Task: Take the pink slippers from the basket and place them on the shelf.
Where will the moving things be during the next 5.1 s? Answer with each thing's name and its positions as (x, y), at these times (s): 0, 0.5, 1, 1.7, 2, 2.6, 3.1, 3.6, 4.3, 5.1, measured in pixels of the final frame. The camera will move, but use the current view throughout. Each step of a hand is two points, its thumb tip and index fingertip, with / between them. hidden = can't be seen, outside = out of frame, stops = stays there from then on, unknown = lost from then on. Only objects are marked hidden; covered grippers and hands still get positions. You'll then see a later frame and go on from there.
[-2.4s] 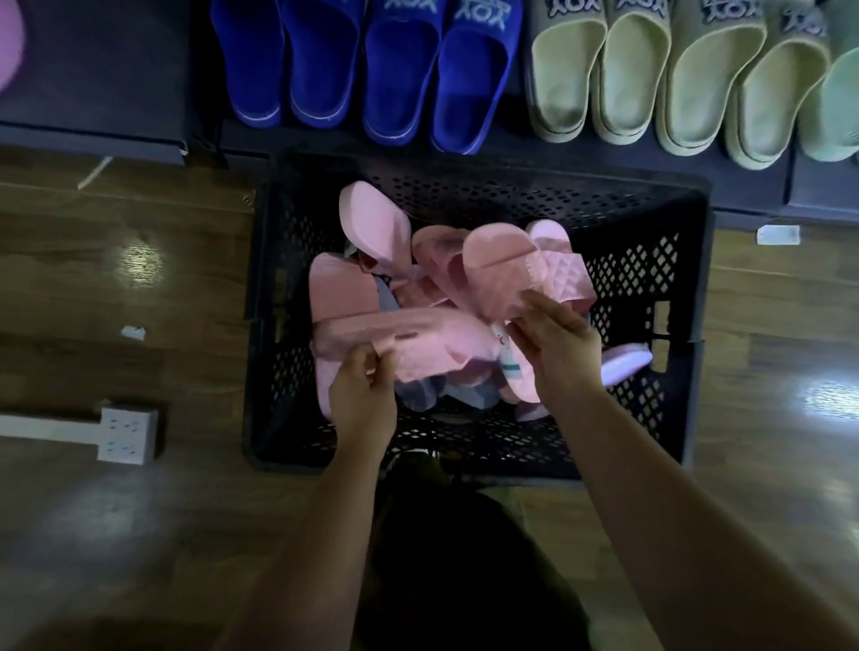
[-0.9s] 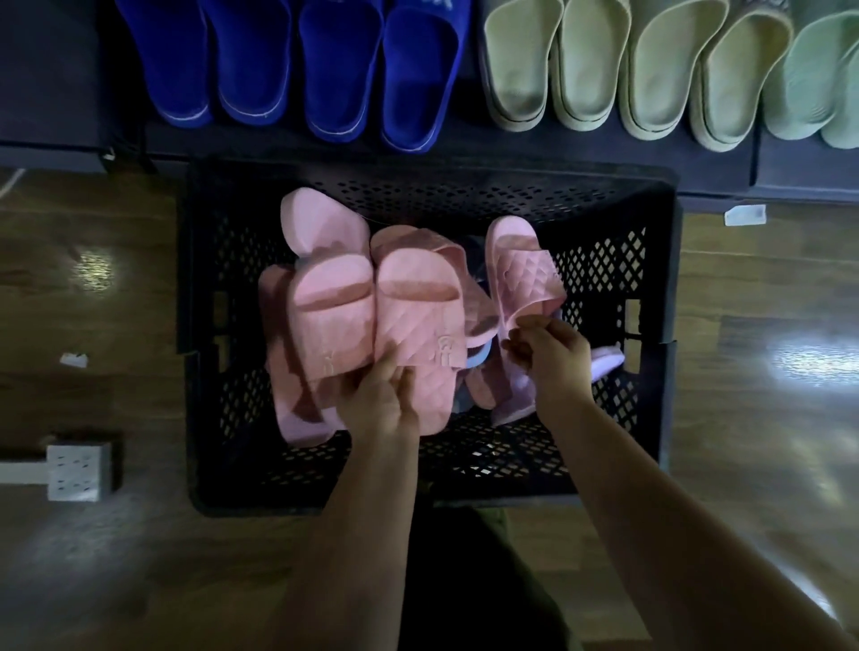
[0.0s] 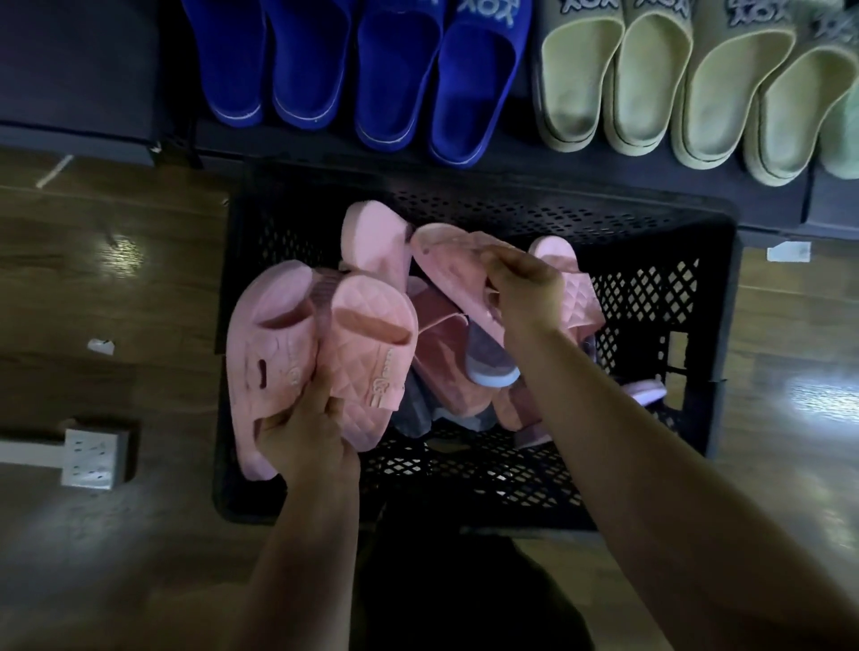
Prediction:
pair of pink quilted slippers: (319, 365) (317, 366) (317, 372) (317, 348) (320, 348) (326, 356) (330, 334) (314, 356) hidden hidden
pink quilted slipper: (463, 275) (624, 292) (613, 323) (536, 304) (535, 308) (492, 316) (504, 313) (523, 326) hidden hidden
pink quilted slipper with tag: (376, 242) (376, 242) (376, 242) (376, 242) (376, 242) (444, 257) (450, 250) (476, 254) hidden hidden
left hand: (335, 364)/(307, 358) (317, 354)/(296, 355) (315, 351)/(294, 349) (309, 329)/(306, 338) (313, 332)/(306, 339) (309, 341)/(295, 371) (323, 326)/(318, 343) (289, 338)/(274, 338) unknown
right hand: (490, 261)/(479, 252) (631, 279)/(640, 267) (583, 328)/(585, 308) (513, 285)/(536, 290) (520, 294)/(547, 270) (472, 275)/(482, 257) (461, 312)/(421, 270) (489, 316)/(463, 257) unknown

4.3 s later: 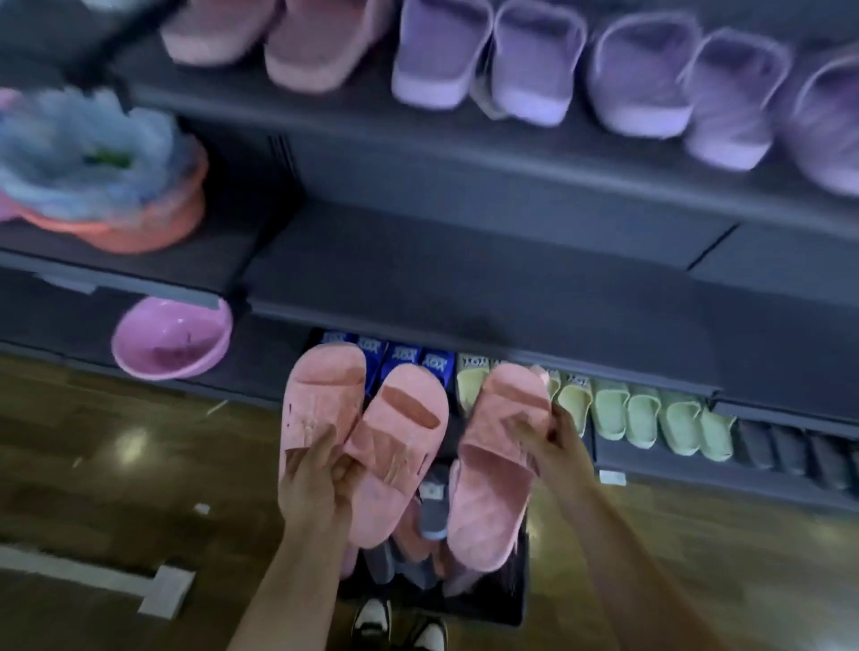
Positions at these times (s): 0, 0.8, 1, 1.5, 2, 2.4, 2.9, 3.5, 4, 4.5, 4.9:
pair of pink quilted slippers: (360, 436) (312, 313) (307, 284) (321, 258) stops
pink quilted slipper: (497, 463) (490, 341) (454, 316) (429, 279) (389, 262) (389, 263) (389, 263) (392, 258) (414, 257) (500, 276) (507, 295)
pink quilted slipper with tag: hidden hidden hidden (441, 296) (422, 245) (418, 270) (418, 270) (427, 274) (440, 241) (433, 279) (432, 286)
left hand: (341, 428)/(334, 425) (311, 308)/(295, 300) (305, 273)/(296, 267) (320, 247)/(307, 235) (294, 263)/(293, 251) (290, 303)/(291, 286) (300, 294)/(297, 285) (383, 287)/(378, 282) (427, 288)/(403, 280) (406, 312)/(392, 295) (418, 252)/(400, 261)
right hand: (506, 420)/(516, 413) (514, 280)/(534, 291) (458, 256)/(486, 264) (428, 220)/(456, 230) (377, 256)/(389, 242) (302, 303)/(326, 276) (307, 289)/(336, 267) (441, 279)/(440, 270) (425, 265)/(432, 250) (520, 285)/(517, 273) (527, 307)/(523, 295)

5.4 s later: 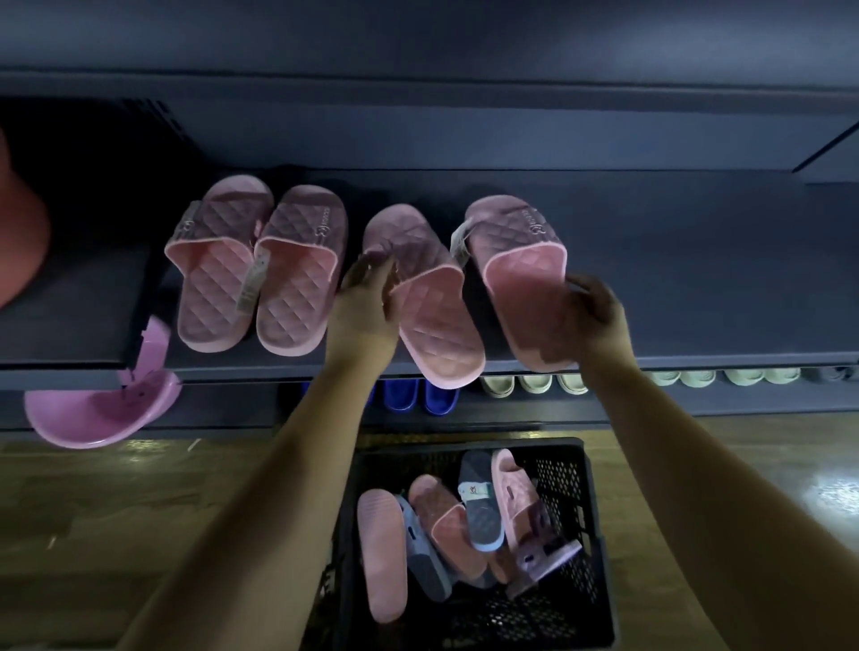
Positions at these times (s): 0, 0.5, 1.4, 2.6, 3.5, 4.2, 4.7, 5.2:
pink quilted slipper: (523, 279) (506, 275) (472, 259) hidden hidden hidden hidden hidden
pink quilted slipper with tag: (424, 293) (422, 289) (394, 257) hidden hidden hidden hidden hidden
light pink quilted slipper: (383, 554) (383, 554) (383, 554) (387, 560) (385, 555) (403, 551) (465, 535) (439, 552)
left hand: (397, 284)/(387, 246) (469, 377)/(415, 316) (408, 350)/(382, 308) (392, 540)/(385, 518) (391, 548)/(371, 518) (396, 532)/(394, 519) (399, 520)/(408, 517) (380, 521)/(386, 512)
right hand: (560, 304)/(555, 283) (493, 348)/(510, 309) (505, 342)/(508, 321) (495, 510)/(492, 503) (466, 521)/(459, 514) (447, 525)/(442, 518) (467, 522)/(475, 493) (435, 534)/(437, 515)

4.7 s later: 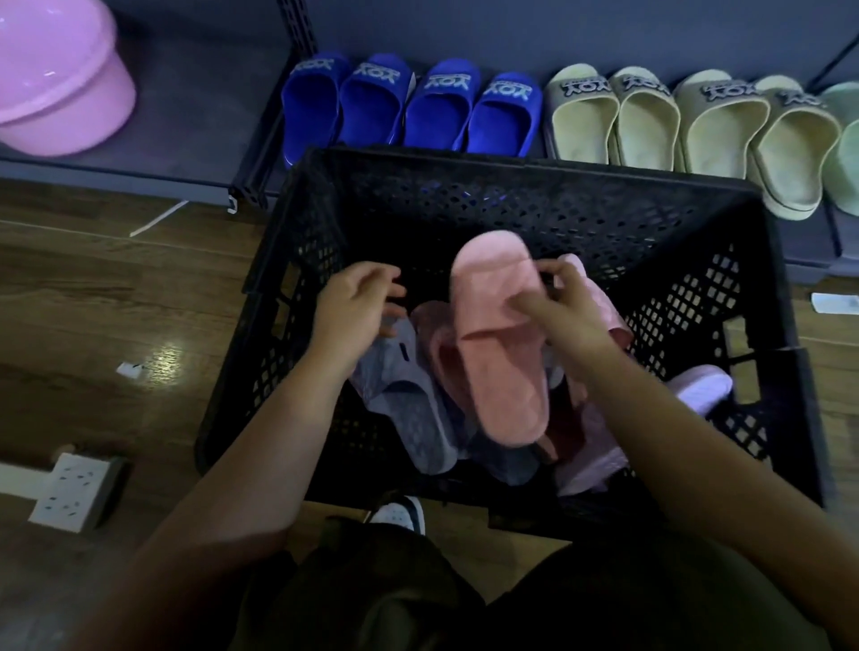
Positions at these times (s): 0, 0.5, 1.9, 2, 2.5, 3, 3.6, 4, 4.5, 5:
light pink quilted slipper: (499, 336) (447, 372) (489, 352) (521, 348) (529, 360) (531, 362) (540, 331) (608, 228) (642, 234) (626, 222)
light pink quilted slipper: (601, 311) (601, 311) (601, 311) (601, 311) (601, 311) (577, 296) (587, 263) (653, 129) (626, 116) (627, 108)
left hand: (383, 267)/(401, 271) (353, 287)/(367, 284) (359, 285)/(374, 287) (361, 286)/(375, 288) (369, 291)/(383, 293) (380, 298)/(397, 303) (369, 295)/(383, 296) (371, 305)/(385, 307) (400, 312)/(413, 315) (388, 299)/(359, 317)
right hand: (508, 300)/(527, 269) (445, 329)/(453, 315) (498, 301)/(502, 304) (529, 301)/(532, 309) (548, 316)/(610, 318) (547, 315)/(590, 303) (587, 296)/(608, 272) (676, 174)/(708, 125) (662, 174)/(729, 111) (663, 177)/(718, 114)

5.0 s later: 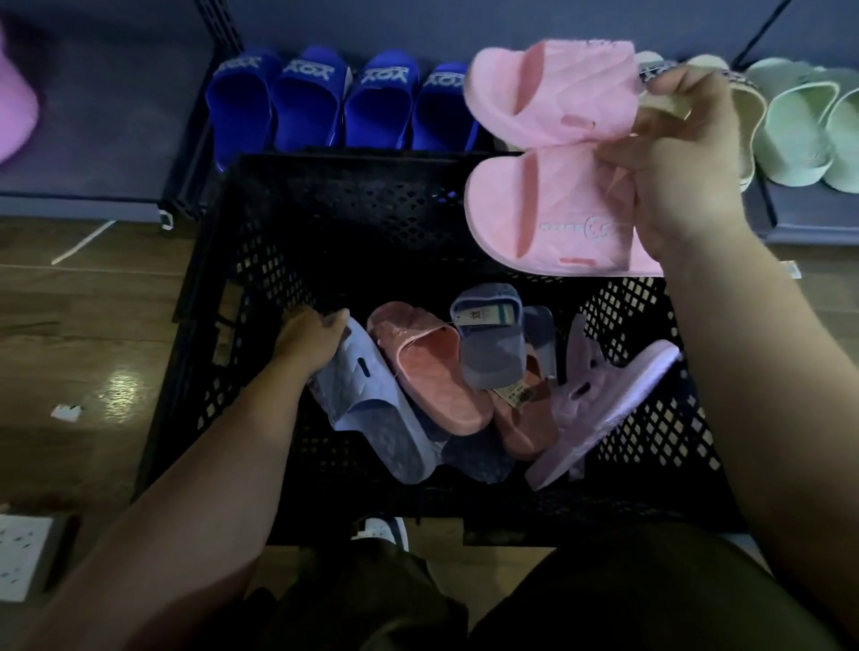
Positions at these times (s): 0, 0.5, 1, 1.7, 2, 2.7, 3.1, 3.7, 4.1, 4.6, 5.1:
light pink quilted slipper: (570, 215) (578, 202) (615, 213) (633, 228) (632, 227) (697, 194) hidden hidden hidden outside outside
light pink quilted slipper: (564, 94) (570, 81) (604, 99) (595, 114) (593, 115) outside hidden hidden hidden hidden hidden
pair of light blue quilted slippers: (376, 396) (388, 352) (454, 340) (458, 353) (449, 357) (349, 286) hidden hidden outside outside outside
left hand: (344, 308)/(316, 329) (371, 261)/(376, 277) (432, 261)/(446, 260) (488, 297)/(486, 305) (454, 303)/(461, 296) (312, 119)/(309, 149) unknown
right hand: (605, 163)/(652, 95) (620, 153)/(659, 84) (647, 162)/(689, 102) (632, 177)/(672, 122) (629, 176)/(665, 118) outside unknown

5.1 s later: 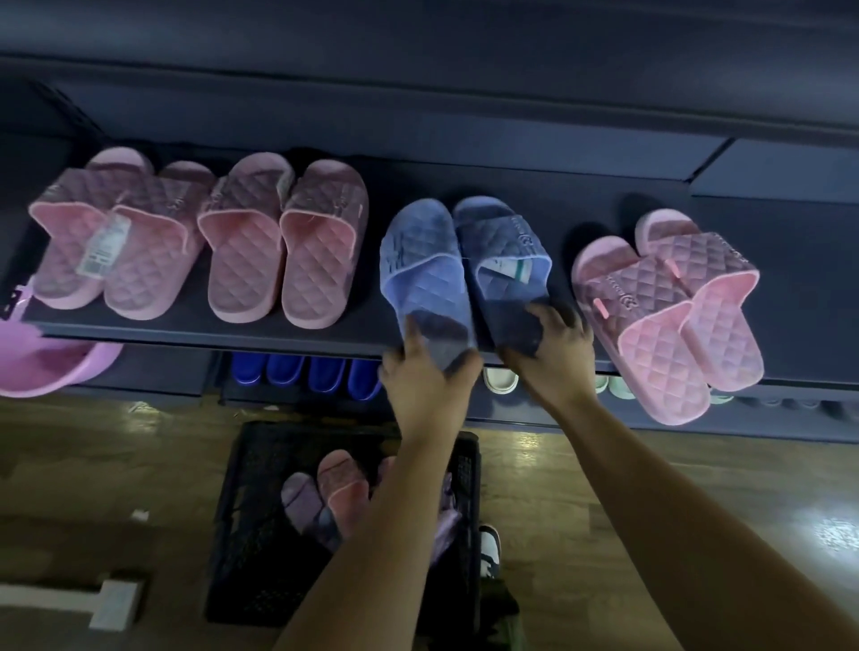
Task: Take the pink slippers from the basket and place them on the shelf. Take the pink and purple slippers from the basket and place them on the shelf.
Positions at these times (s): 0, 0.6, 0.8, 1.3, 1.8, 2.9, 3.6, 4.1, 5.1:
light pink quilted slipper: (640, 329) (640, 329) (640, 329) (642, 324) (588, 280) (542, 288) hidden hidden hidden
light pink quilted slipper: (705, 295) (705, 295) (705, 295) (710, 293) (668, 281) (606, 301) hidden hidden hidden
pair of light blue quilted slippers: (466, 279) (440, 250) (438, 251) (438, 255) (438, 255) (438, 255) hidden hidden hidden
pair of light purple slippers: (446, 526) (446, 526) (446, 526) (446, 526) (446, 526) (446, 526) (446, 526) (434, 542) (440, 552)
left hand: (474, 350)/(408, 313) (424, 319)/(378, 295) (430, 320)/(390, 293) (701, 428)/(660, 374) (611, 372)/(590, 312) (317, 464)/(322, 444) (323, 491)/(323, 479) (333, 486)/(335, 473) (335, 486)/(337, 475)
right hand: (499, 347)/(527, 310) (455, 321)/(484, 280) (483, 317)/(494, 285) (710, 366)/(727, 347) (648, 350)/(672, 329) (455, 467)/(460, 449) (385, 503)/(382, 498) (396, 510)/(406, 506) (420, 544)/(418, 542)

